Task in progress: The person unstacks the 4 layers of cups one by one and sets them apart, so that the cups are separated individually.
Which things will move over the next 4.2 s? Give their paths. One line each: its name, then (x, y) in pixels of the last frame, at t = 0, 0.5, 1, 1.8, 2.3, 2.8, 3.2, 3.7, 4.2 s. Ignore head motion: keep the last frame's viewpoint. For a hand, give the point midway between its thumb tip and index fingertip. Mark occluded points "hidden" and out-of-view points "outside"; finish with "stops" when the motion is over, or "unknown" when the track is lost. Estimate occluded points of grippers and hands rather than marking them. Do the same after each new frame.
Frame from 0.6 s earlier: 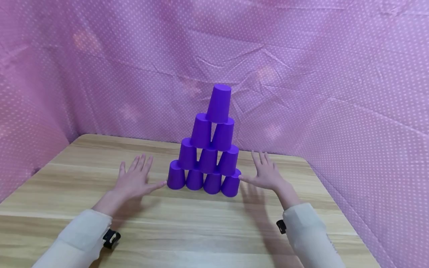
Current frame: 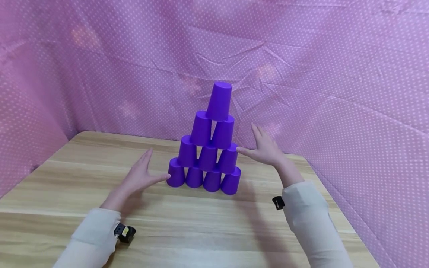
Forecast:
purple plastic cup: (220, 101) (220, 101) (220, 101) (220, 102) (221, 101) (225, 97) (241, 94) (267, 105) (276, 126)
left hand: (157, 161) (163, 164) (166, 164) (173, 167) stops
right hand: (242, 136) (234, 110) (224, 98) (220, 91) (220, 91) (226, 87) (241, 85) (268, 96) (276, 118)

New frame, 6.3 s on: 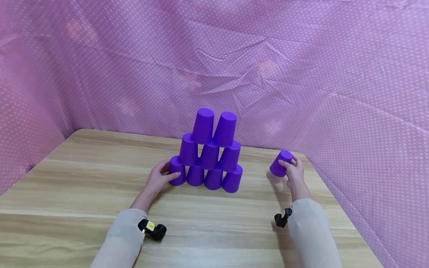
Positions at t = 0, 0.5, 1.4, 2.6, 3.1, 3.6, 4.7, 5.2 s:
right hand: (282, 158) (281, 156) (278, 158) (285, 148) (288, 136) (284, 128) (242, 123) (226, 123)

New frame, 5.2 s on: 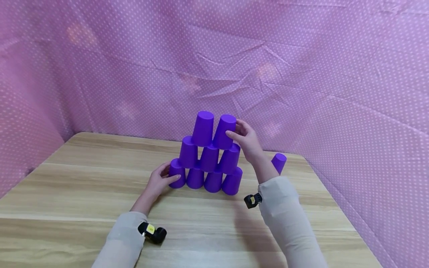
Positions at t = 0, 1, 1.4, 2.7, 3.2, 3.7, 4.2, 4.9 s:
purple plastic cup: (225, 132) (225, 132) (233, 131) (268, 155) (276, 170) (287, 180) (297, 182) (303, 175)
right hand: (227, 126) (225, 127) (234, 126) (268, 151) (276, 167) (287, 176) (297, 177) (304, 171)

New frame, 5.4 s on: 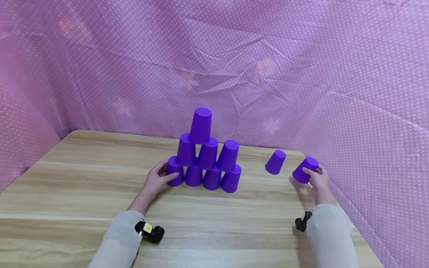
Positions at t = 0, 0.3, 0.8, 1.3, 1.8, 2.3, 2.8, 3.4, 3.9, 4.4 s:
right hand: (307, 166) (306, 167) (303, 166) (304, 168) (306, 167) (308, 168) (307, 173) (305, 170) (294, 161) (273, 154)

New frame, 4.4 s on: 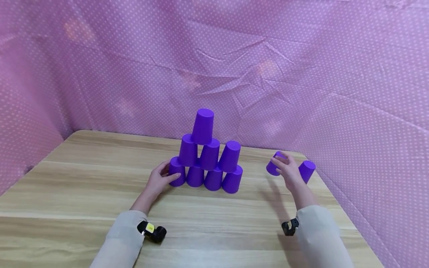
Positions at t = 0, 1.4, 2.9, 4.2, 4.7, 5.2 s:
purple plastic cup: (203, 127) (203, 127) (203, 127) (217, 122) (236, 124) (251, 134)
right hand: (273, 155) (239, 129) (202, 121) (215, 115) (234, 118) (250, 127)

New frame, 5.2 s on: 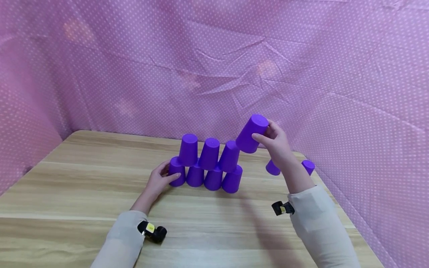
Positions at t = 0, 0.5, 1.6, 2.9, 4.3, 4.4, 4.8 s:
purple plastic cup: (252, 134) (266, 141) (266, 160) (256, 154) stops
right hand: (252, 128) (267, 136) (267, 154) (256, 149) (253, 152) stops

